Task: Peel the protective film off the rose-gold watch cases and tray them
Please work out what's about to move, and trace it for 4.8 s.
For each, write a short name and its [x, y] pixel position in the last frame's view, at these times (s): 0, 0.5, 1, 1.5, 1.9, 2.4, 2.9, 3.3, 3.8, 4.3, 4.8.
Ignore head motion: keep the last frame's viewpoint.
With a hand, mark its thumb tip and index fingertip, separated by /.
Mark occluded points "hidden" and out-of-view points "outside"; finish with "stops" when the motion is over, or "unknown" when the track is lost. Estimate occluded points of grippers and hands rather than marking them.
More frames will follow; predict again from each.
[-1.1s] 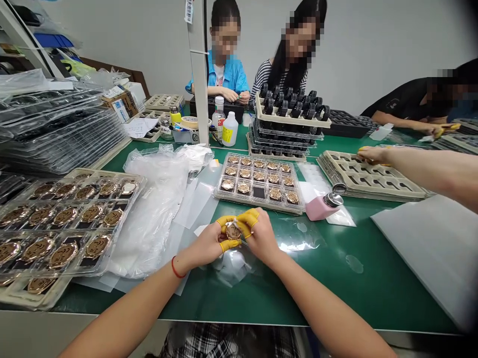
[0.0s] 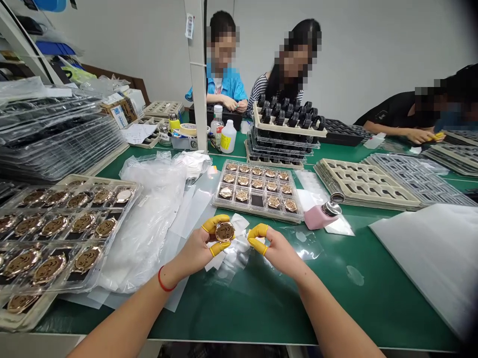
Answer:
rose-gold watch case: [224, 232] [227, 235] [237, 245] [237, 246] [237, 245] [233, 241] [232, 240] [236, 247] [235, 244] [234, 240] [256, 197]
small white card with yellow edge: [254, 241] [254, 241] [254, 241] [254, 241] [254, 241] [254, 241] [252, 233] [242, 239] [240, 246] [252, 236] [251, 243]
left hand: [230, 243]/[229, 221] [235, 247]/[233, 226] [243, 258]/[242, 234] [244, 259]/[243, 234] [243, 259]/[243, 235] [243, 254]/[239, 230] [242, 252]/[238, 229] [243, 257]/[245, 236] [246, 257]/[247, 236] [241, 253]/[240, 228] [224, 250]/[229, 226]
right hand: [253, 240]/[250, 242] [253, 236]/[255, 241] [244, 242]/[239, 244] [244, 244]/[242, 247] [244, 244]/[243, 247] [256, 241]/[254, 234] [256, 234]/[252, 233] [246, 244]/[240, 241] [250, 251]/[235, 249] [250, 232]/[246, 227] [257, 193]/[254, 192]

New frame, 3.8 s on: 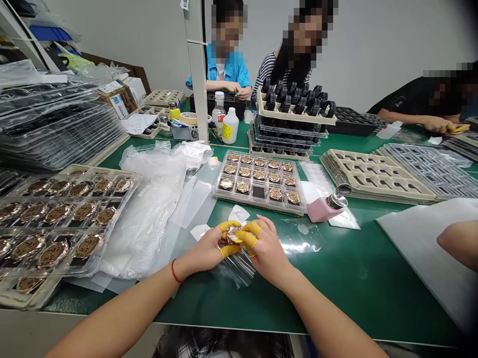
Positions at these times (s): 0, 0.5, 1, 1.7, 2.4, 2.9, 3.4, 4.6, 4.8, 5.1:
rose-gold watch case: [233, 235] [233, 229] [259, 188] stops
rose-gold watch case: [242, 187] [242, 187] [242, 187] [227, 222] [229, 230] [223, 220] [219, 214] [231, 230] stops
small white card with yellow edge: [238, 237] [251, 227] [250, 234] hidden hidden hidden hidden hidden hidden hidden
left hand: [244, 248]/[246, 226] [240, 244]/[239, 219] [220, 240]/[227, 216] [232, 236]/[228, 213] [236, 244]/[235, 222] [231, 229]/[226, 209] [227, 221]/[220, 205] [239, 242]/[237, 220] stops
right hand: [249, 241]/[233, 239] [250, 223]/[246, 218] [258, 183]/[255, 183] [226, 219]/[225, 214] [233, 234]/[229, 235] [240, 227]/[238, 226] [237, 234]/[237, 238] [237, 224]/[233, 228] [236, 226]/[233, 231] [236, 226]/[236, 233]

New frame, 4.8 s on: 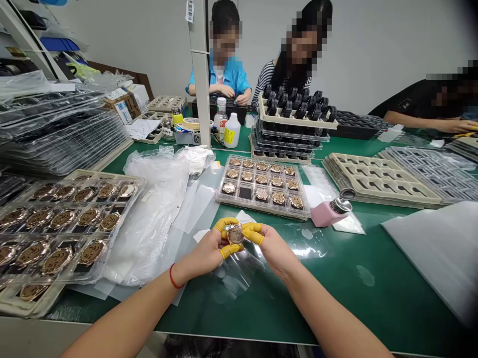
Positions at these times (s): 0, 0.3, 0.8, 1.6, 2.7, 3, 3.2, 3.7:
rose-gold watch case: [235, 234] [235, 234] [234, 234] [234, 231] [235, 238] [232, 230] [242, 214] hidden
small white card with yellow edge: hidden hidden hidden [252, 223] [239, 228] [242, 227] [242, 237] [242, 237]
left hand: [242, 247]/[239, 224] [243, 247]/[238, 225] [242, 246]/[237, 224] [240, 243]/[237, 221] [245, 250]/[243, 231] [240, 243]/[238, 222] [238, 240]/[230, 215] [228, 232]/[225, 214]
right hand: [241, 231]/[237, 237] [240, 231]/[240, 238] [239, 232]/[237, 235] [258, 229]/[252, 227] [246, 228]/[240, 224] [248, 225]/[243, 219] [237, 210]/[238, 201] [224, 185]/[228, 187]

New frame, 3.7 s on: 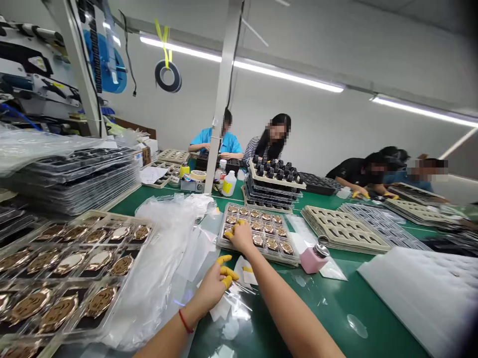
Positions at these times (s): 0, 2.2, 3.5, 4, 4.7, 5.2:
rose-gold watch case: [228, 233] [229, 259] [225, 272] [230, 274] [223, 271] [239, 288]
left hand: [236, 276]/[231, 258] [241, 275]/[235, 259] [242, 278]/[237, 256] [243, 274]/[244, 266] [244, 275]/[236, 259] [253, 296]/[253, 271]

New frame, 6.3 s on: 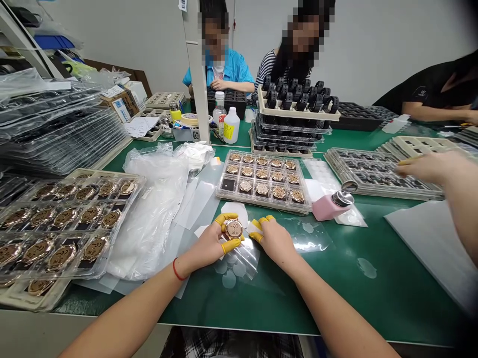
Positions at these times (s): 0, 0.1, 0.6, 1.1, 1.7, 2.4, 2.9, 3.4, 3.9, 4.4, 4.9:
small white card with yellow edge: [253, 228] [253, 223] [244, 230] [241, 235] [248, 225] [246, 229] [257, 222] [250, 220] [247, 228] hidden hidden
left hand: [243, 242]/[239, 218] [242, 241]/[238, 218] [242, 242]/[243, 223] [240, 240]/[241, 221] [243, 242]/[242, 221] [245, 244]/[247, 224] [241, 239]/[239, 217] [244, 239]/[239, 224] [243, 242]/[242, 228] [245, 245]/[246, 228] [246, 243]/[242, 216]
right hand: [256, 231]/[259, 230] [257, 226]/[259, 228] [246, 231]/[243, 233] [248, 238]/[238, 235] [252, 230]/[246, 227] [250, 230]/[245, 230] [256, 219]/[254, 212] [254, 223]/[252, 226] [248, 229]/[245, 231] [250, 235]/[244, 233] [255, 216]/[252, 207]

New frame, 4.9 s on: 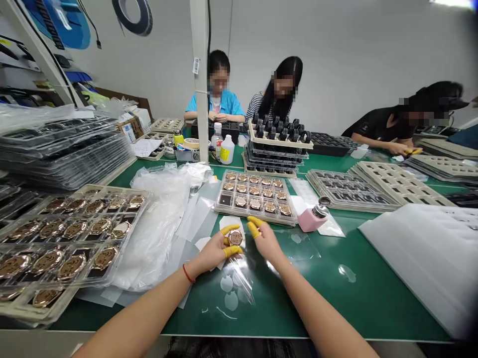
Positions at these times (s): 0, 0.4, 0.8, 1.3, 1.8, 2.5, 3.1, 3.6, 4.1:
rose-gold watch case: [235, 238] [226, 195] [226, 199] stops
rose-gold watch case: [228, 186] [228, 186] [228, 186] [227, 191] [230, 236] [234, 235] [221, 226] [228, 230] [220, 224]
left hand: [244, 248]/[239, 226] [237, 239]/[233, 228] [223, 228]/[227, 225] [228, 230]/[222, 216] [239, 248]/[236, 228] [237, 244]/[236, 226] [226, 234]/[218, 216] [232, 238]/[228, 221] [232, 233]/[221, 214]
right hand: [250, 226]/[247, 219] [230, 190]/[228, 190] [225, 186]/[230, 185] [224, 199]/[226, 192] [239, 226]/[237, 225] [240, 232]/[235, 233] [229, 247]/[225, 250] [241, 236]/[238, 232] [253, 228]/[253, 230]

